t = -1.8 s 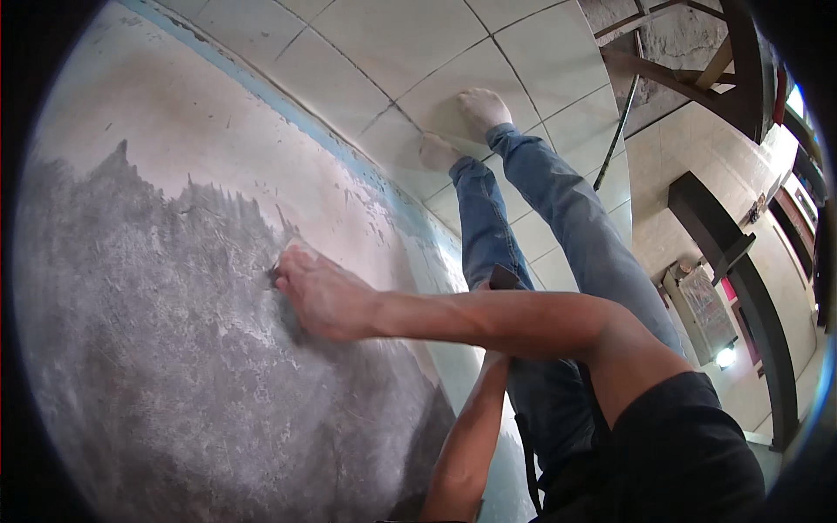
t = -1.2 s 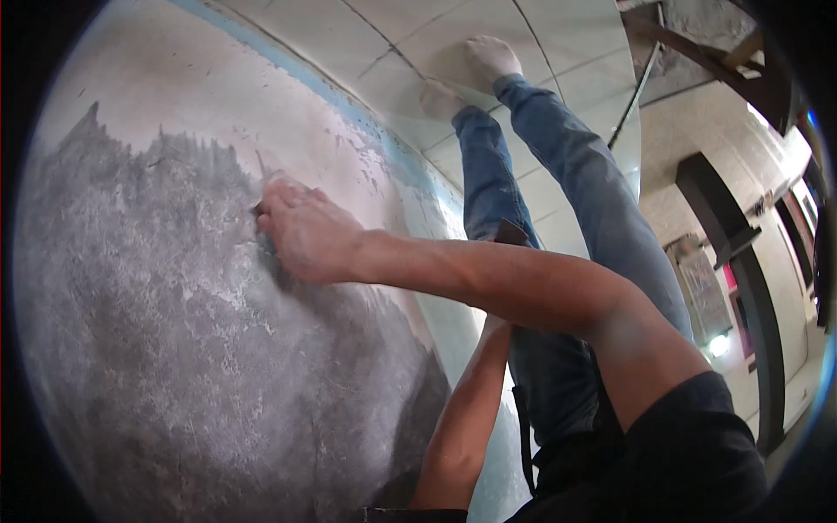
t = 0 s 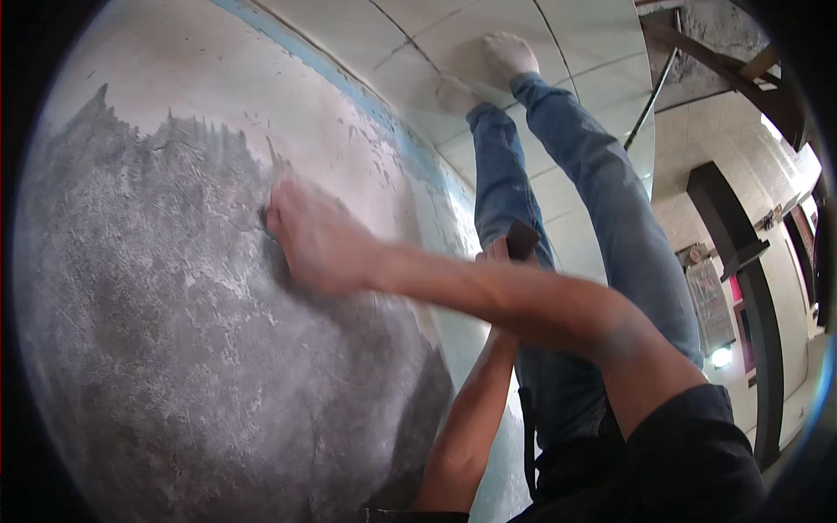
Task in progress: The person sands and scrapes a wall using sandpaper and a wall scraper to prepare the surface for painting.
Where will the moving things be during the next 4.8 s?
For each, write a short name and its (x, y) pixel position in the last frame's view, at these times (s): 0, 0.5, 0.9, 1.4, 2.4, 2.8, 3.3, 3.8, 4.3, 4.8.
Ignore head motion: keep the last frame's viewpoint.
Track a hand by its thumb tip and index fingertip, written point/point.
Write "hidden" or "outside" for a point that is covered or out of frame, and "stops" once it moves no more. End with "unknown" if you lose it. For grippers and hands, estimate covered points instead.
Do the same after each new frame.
metal wall scraper: (521, 242) (520, 237) (515, 267) (514, 368) (573, 477) (640, 519) outside outside outside outside
sandpaper sheet with pale backing: (269, 209) (327, 273) (501, 93) (754, 166) (604, 494) outside outside outside outside outside
left hand: (528, 254)/(508, 243) (527, 247)/(506, 234) (531, 273)/(513, 266) (543, 373)/(516, 351) (600, 478)/(600, 464) outside outside outside outside outside
right hand: (272, 215)/(280, 209) (342, 297)/(328, 258) (506, 119)/(494, 120) (753, 167)/(738, 154) (602, 483)/(584, 494) outside outside outside outside outside

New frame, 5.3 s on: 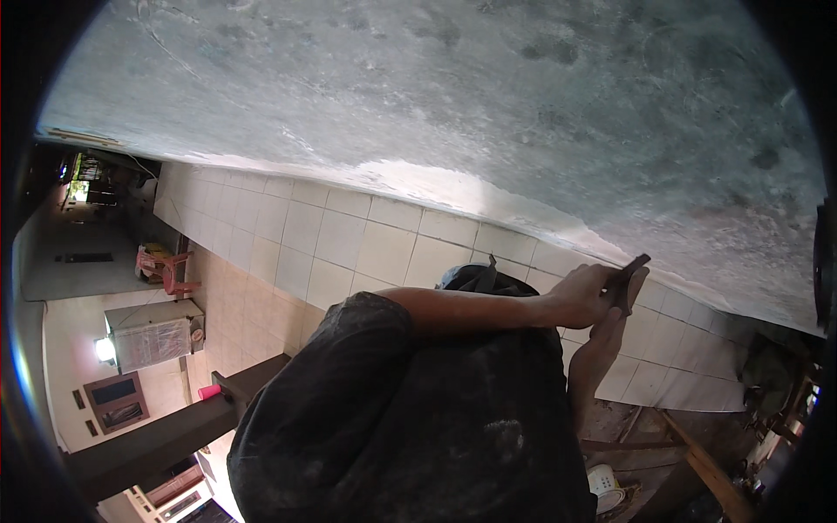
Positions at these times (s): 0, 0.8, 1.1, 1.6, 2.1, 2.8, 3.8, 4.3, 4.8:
metal wall scraper: (623, 276) (622, 303) (630, 318) (620, 310) (580, 277) (566, 281) (553, 234) (564, 227) (560, 214)
sandpaper sheet with pale backing: (637, 285) (642, 316) (644, 334) (636, 327) (607, 292) (592, 293) (598, 260) (594, 262) (574, 248)
folded reddish-brown sandpaper: hidden (626, 326) (630, 340) (622, 330) (589, 299) (576, 295) (587, 244) (600, 241) (590, 232)
left hand: (618, 299)/(620, 291) (621, 320)/(616, 319) (627, 334)/(618, 334) (620, 323)/(611, 322) (585, 283)/(576, 293) (565, 293)/(567, 290) (563, 263)/(565, 265) (580, 254)/(588, 256) (577, 233)/(570, 248)
right hand: (618, 310)/(614, 293) (625, 334)/(627, 316) (632, 345)/(643, 327) (621, 338)/(633, 319) (592, 301)/(605, 282) (564, 299)/(585, 280) (559, 272)/(595, 254) (549, 272)/(581, 251) (550, 281)/(568, 260)

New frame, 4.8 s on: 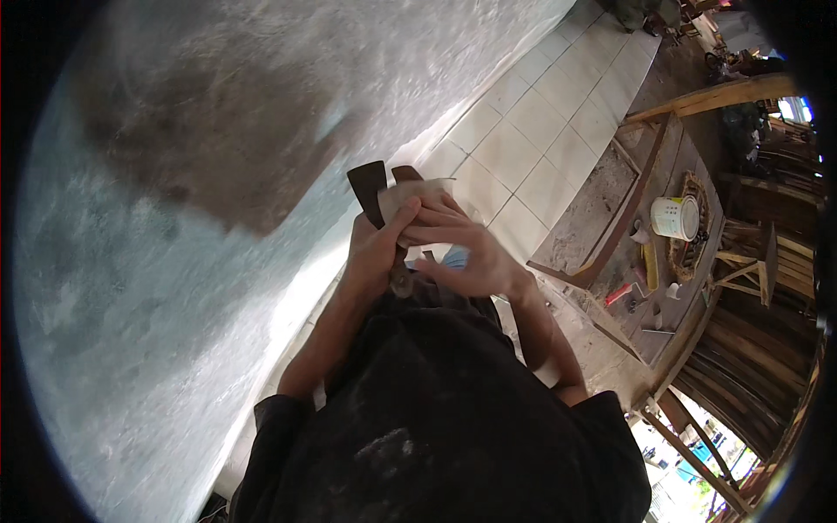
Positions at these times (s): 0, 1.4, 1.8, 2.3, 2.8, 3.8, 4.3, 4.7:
metal wall scraper: (374, 203) (394, 227) (436, 205) (464, 201) (481, 211) (505, 203) (477, 203) (473, 240)
sandpaper sheet with pale backing: (416, 200) (446, 242) (496, 223) (509, 228) (552, 195) (561, 185) (530, 202) (531, 187)
folded reddish-brown sandpaper: (407, 175) (429, 206) (473, 188) (506, 193) (519, 202) (532, 170) (508, 168) (496, 197)
left hand: (400, 195)/(415, 203) (429, 230)/(426, 239) (488, 210)/(470, 214) (492, 206)/(496, 223) (517, 213)/(512, 198) (544, 217)/(536, 201) (525, 222)/(514, 210) (516, 238)/(504, 220)
right hand: (440, 240)/(425, 212) (482, 280)/(479, 281) (545, 222)/(532, 215) (514, 245)/(525, 202) (535, 215)/(547, 180) (557, 217)/(565, 174) (536, 230)/(544, 186) (522, 231)/(534, 184)

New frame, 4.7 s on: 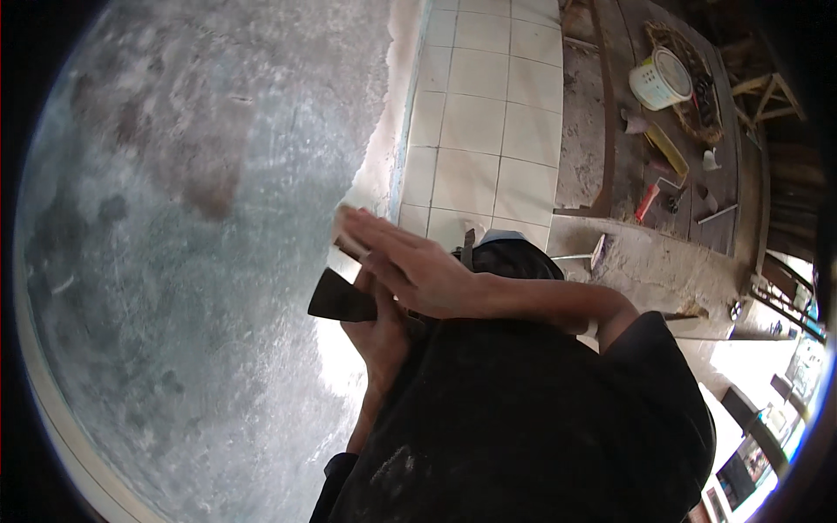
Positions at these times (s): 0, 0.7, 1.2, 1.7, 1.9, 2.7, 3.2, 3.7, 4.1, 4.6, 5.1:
metal wall scraper: (343, 299) (338, 298) (346, 285) (354, 258) (357, 278) (391, 310) (386, 291) (367, 275) (374, 269) (380, 269) (361, 243)
sandpaper sheet with pale backing: (351, 229) (349, 217) (352, 205) (437, 173) (461, 196) (390, 226) (356, 234) (370, 256) (369, 258) (374, 261) (370, 275)
folded reddish-brown sandpaper: (345, 248) (350, 247) (359, 238) (381, 248) (378, 276) hidden hidden hidden (382, 259) (387, 265) (382, 280)
left hand: (382, 272)/(378, 255) (365, 268)/(368, 256) (372, 254)/(372, 240) (380, 256)/(377, 249) (375, 281)/(373, 279) (401, 307)/(390, 313) (394, 284)/(389, 292) (365, 259)/(375, 263) (374, 253)/(381, 262) (373, 255)/(379, 263) (373, 283)/(378, 292)
right hand: (371, 271)/(349, 225) (377, 269)/(353, 227) (383, 264)/(359, 221) (435, 180)/(440, 180) (452, 197)/(461, 193) (382, 224)/(385, 219) (354, 234)/(354, 228) (379, 260)/(375, 264) (379, 287)/(379, 265) (398, 287)/(392, 262) (364, 255)/(365, 240)

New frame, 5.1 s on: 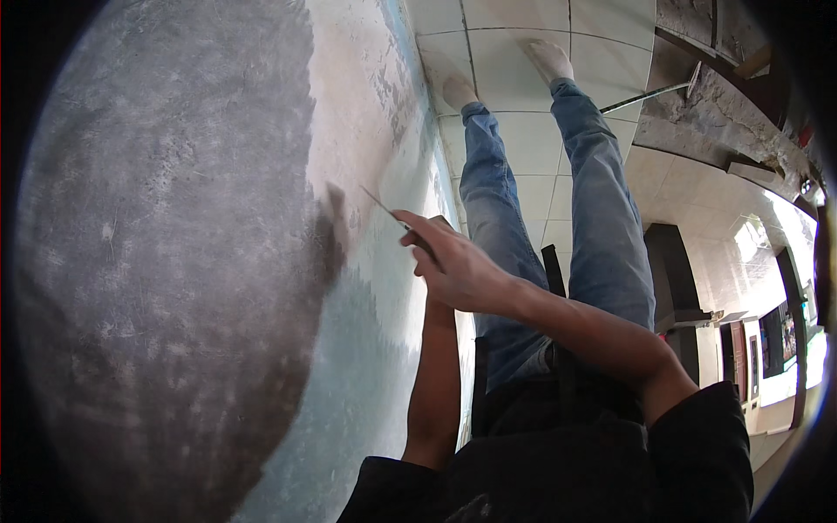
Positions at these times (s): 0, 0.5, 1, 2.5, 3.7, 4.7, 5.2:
metal wall scraper: (396, 220) (335, 212) (345, 110) (333, 179) (342, 74) (322, 177) (322, 174)
folded reddish-brown sandpaper: (449, 220) (446, 233) (440, 245) hidden (439, 230) hidden hidden
left hand: (433, 219)/(444, 228) (431, 222)/(441, 235) (424, 223)/(433, 232) (423, 227)/(420, 211) (419, 207)/(432, 222) (441, 230)/(423, 210) (441, 223)/(437, 210)
right hand: (415, 249)/(400, 206) (352, 248)/(351, 204) (362, 128)/(363, 108) (350, 194)/(351, 176) (352, 85)/(355, 81) (342, 194)/(343, 167) (345, 194)/(343, 167)

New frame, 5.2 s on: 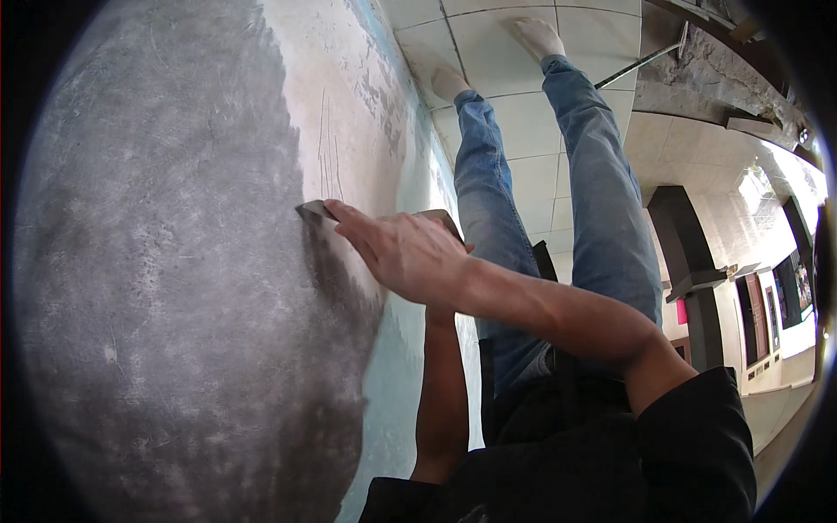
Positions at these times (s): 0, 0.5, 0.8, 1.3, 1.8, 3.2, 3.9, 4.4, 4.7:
metal wall scraper: (316, 212) (311, 157) (314, 119) (300, 151) (306, 91) (288, 89) (290, 79) (271, 84) (281, 69)
sandpaper sheet with pale backing: (438, 220) (425, 223) (417, 225) stops
left hand: (450, 233)/(443, 217) (426, 226)/(431, 214) (427, 213)/(441, 219) (430, 221)/(437, 214) (425, 212)/(439, 225) (417, 213)/(432, 226) (422, 210)/(436, 227) (426, 213)/(440, 228) (419, 214)/(434, 227)
right hand: (345, 231)/(338, 198) (334, 176)/(332, 155) (330, 133)/(327, 120) (324, 169)/(323, 153) (321, 111)/(324, 110) (303, 98)/(309, 102) (305, 84)/(307, 92) (291, 95)/(297, 103) (298, 80)/(301, 84)

